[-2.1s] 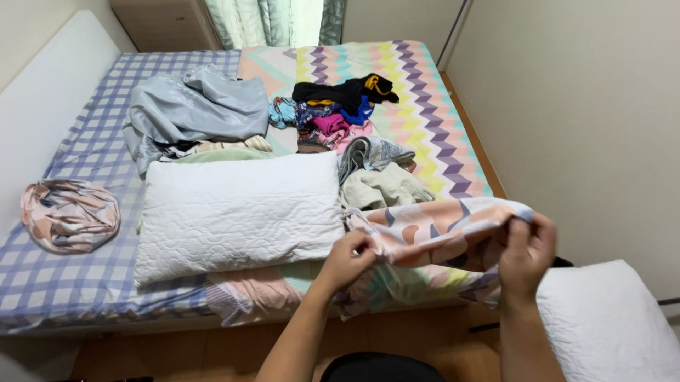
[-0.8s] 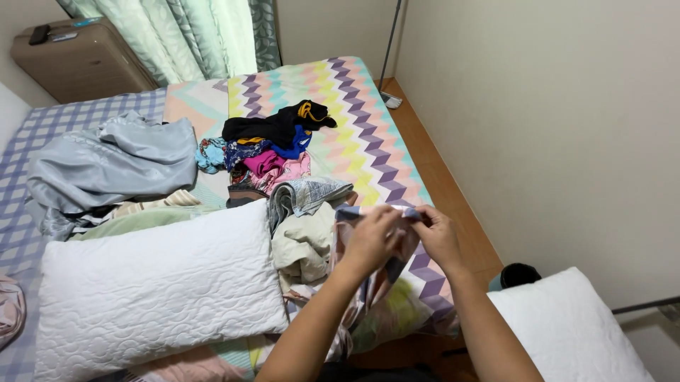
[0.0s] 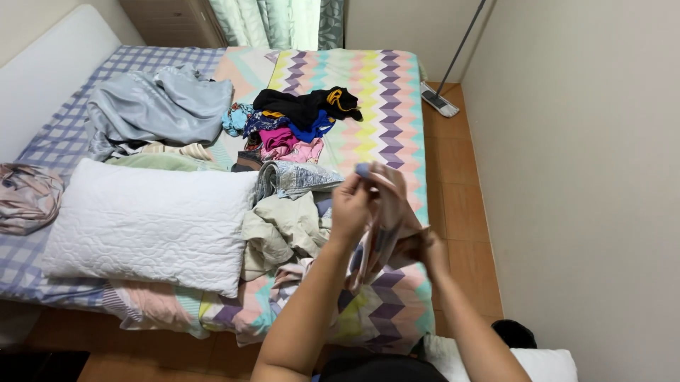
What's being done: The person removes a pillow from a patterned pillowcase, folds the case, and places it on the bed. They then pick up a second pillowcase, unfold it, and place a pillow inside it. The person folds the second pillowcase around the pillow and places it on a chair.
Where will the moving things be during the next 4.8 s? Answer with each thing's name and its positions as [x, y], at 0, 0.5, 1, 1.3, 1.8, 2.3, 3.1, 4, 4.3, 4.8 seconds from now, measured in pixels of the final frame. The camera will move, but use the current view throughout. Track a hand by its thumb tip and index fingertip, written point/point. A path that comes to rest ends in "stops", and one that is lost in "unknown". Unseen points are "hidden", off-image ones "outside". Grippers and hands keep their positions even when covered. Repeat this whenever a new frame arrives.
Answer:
pink and blue geometric pillowcase: [385, 225] [434, 211] [388, 245] [333, 303] [326, 310] [360, 297] [386, 283] [344, 315] [289, 315] [164, 282]
left hand: [368, 176]/[379, 171] [341, 170]/[342, 156] [277, 210]/[280, 200] [219, 270]/[229, 267] [234, 297]/[239, 295] [288, 301]/[291, 297] [320, 289]/[323, 286] [314, 289]/[316, 279] [251, 279]/[255, 273] [122, 261]/[124, 250]
right hand: [428, 229]/[417, 237] [530, 183]/[534, 171] [485, 298]/[483, 308] outside [345, 358]/[354, 358] [334, 285]/[333, 282] [342, 275]/[343, 271] [350, 254]/[346, 254] [354, 249]/[354, 242] [238, 236]/[248, 210]

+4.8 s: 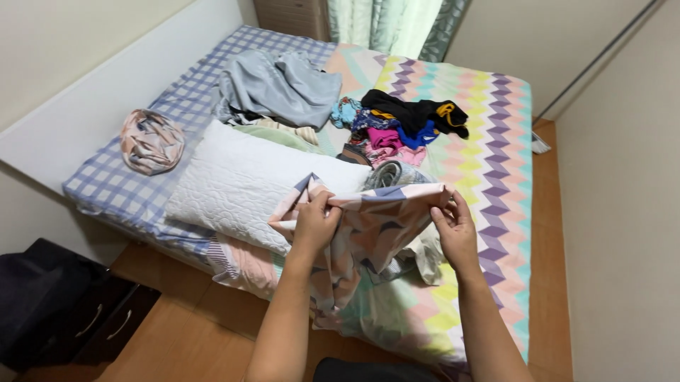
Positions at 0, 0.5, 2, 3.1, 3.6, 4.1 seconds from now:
pink and blue geometric pillowcase: [361, 233] [348, 196] [328, 198] [376, 192] [393, 207] [393, 207]
left hand: [337, 205]/[336, 196] [289, 116]/[290, 114] [231, 156]/[215, 149] [351, 110]/[353, 109] [311, 159]/[315, 159] [257, 166]/[261, 154]
right hand: [436, 210]/[446, 189] [389, 123]/[409, 98] [228, 214]/[225, 208] [407, 209]/[410, 209] [341, 192]/[334, 195] [287, 181]/[279, 184]

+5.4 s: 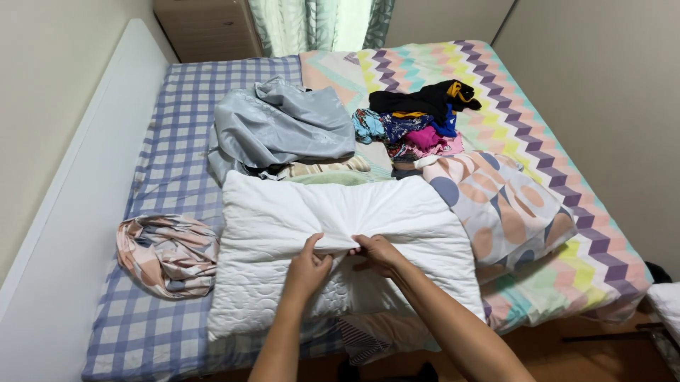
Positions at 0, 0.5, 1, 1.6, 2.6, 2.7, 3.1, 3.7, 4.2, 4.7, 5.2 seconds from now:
white quilted pillow: [342, 253] [332, 327] [343, 366] [480, 335] outside outside outside outside outside stops
left hand: [330, 257]/[320, 233] [343, 341]/[335, 336] outside outside outside outside outside outside outside outside outside
right hand: [355, 236]/[355, 247] [373, 314]/[379, 327] [417, 371]/outside [600, 377]/outside outside outside outside outside outside outside outside/[675, 331]

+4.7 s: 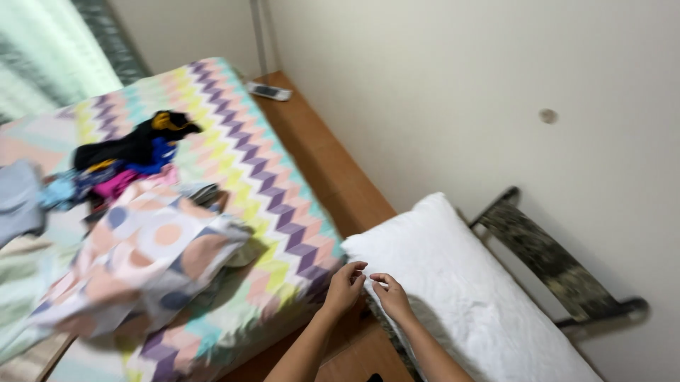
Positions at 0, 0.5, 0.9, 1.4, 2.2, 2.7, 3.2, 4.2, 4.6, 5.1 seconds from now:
pink and blue geometric pillowcase: [143, 260] [143, 260] [143, 260] [143, 260] [133, 235] [95, 214] [126, 221] [70, 240] outside outside
left hand: [364, 276]/[364, 264] [154, 339]/[153, 335] outside outside outside outside outside [2, 284]/outside outside outside
right hand: [373, 283]/[370, 276] [182, 335]/[182, 329] outside [23, 331]/[28, 325] [41, 258]/[50, 260] [39, 212]/[57, 199] [77, 210]/[93, 194] [32, 241]/[34, 241] outside outside

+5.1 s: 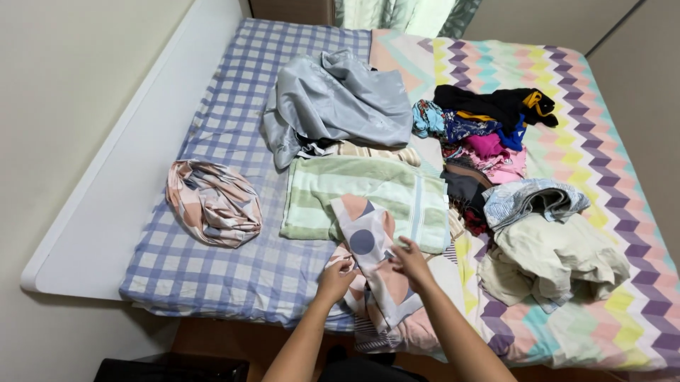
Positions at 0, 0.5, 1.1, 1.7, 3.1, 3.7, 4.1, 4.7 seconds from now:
pink and blue geometric pillowcase: [374, 263] [368, 258] [404, 260] [396, 240] [355, 232] [349, 230] [349, 230] [365, 237]
left hand: [358, 272]/[350, 263] [348, 251]/[342, 244] [368, 196]/[364, 204] [381, 222]/[372, 217] [234, 222]/[231, 220] [320, 239]/[324, 235] [396, 229]/[395, 226] [445, 252]/[439, 249]
right hand: [395, 246]/[402, 236] [364, 294]/[361, 284] [454, 225]/[448, 215] [427, 233]/[428, 228] [340, 310]/[341, 297] [397, 276]/[401, 276] [445, 245]/[444, 251] [455, 223]/[453, 226]

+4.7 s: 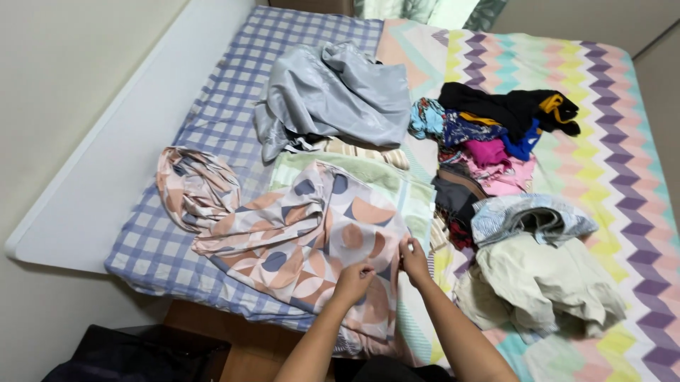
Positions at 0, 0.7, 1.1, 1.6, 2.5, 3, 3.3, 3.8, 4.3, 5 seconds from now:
pink and blue geometric pillowcase: [313, 244] [310, 242] [349, 260] [345, 262] [345, 262] [329, 253] [303, 247] [297, 229] [325, 238] [321, 240]
left hand: [375, 273]/[373, 268] [396, 274]/[368, 267] [429, 318]/[426, 311] [352, 328]/[351, 321] [267, 274]/[265, 270] [273, 239]/[273, 232] [245, 197]/[250, 183] [235, 160]/[233, 144] [233, 242]/[233, 240] [218, 250]/[214, 249]
right hand: [402, 241]/[401, 243] [424, 248]/[428, 255] [466, 247]/[473, 237] [369, 291]/[368, 284] [340, 242]/[342, 238] [324, 234]/[329, 229] [253, 194]/[258, 187] [243, 223]/[257, 212] [236, 262]/[241, 257] [259, 284]/[269, 274]

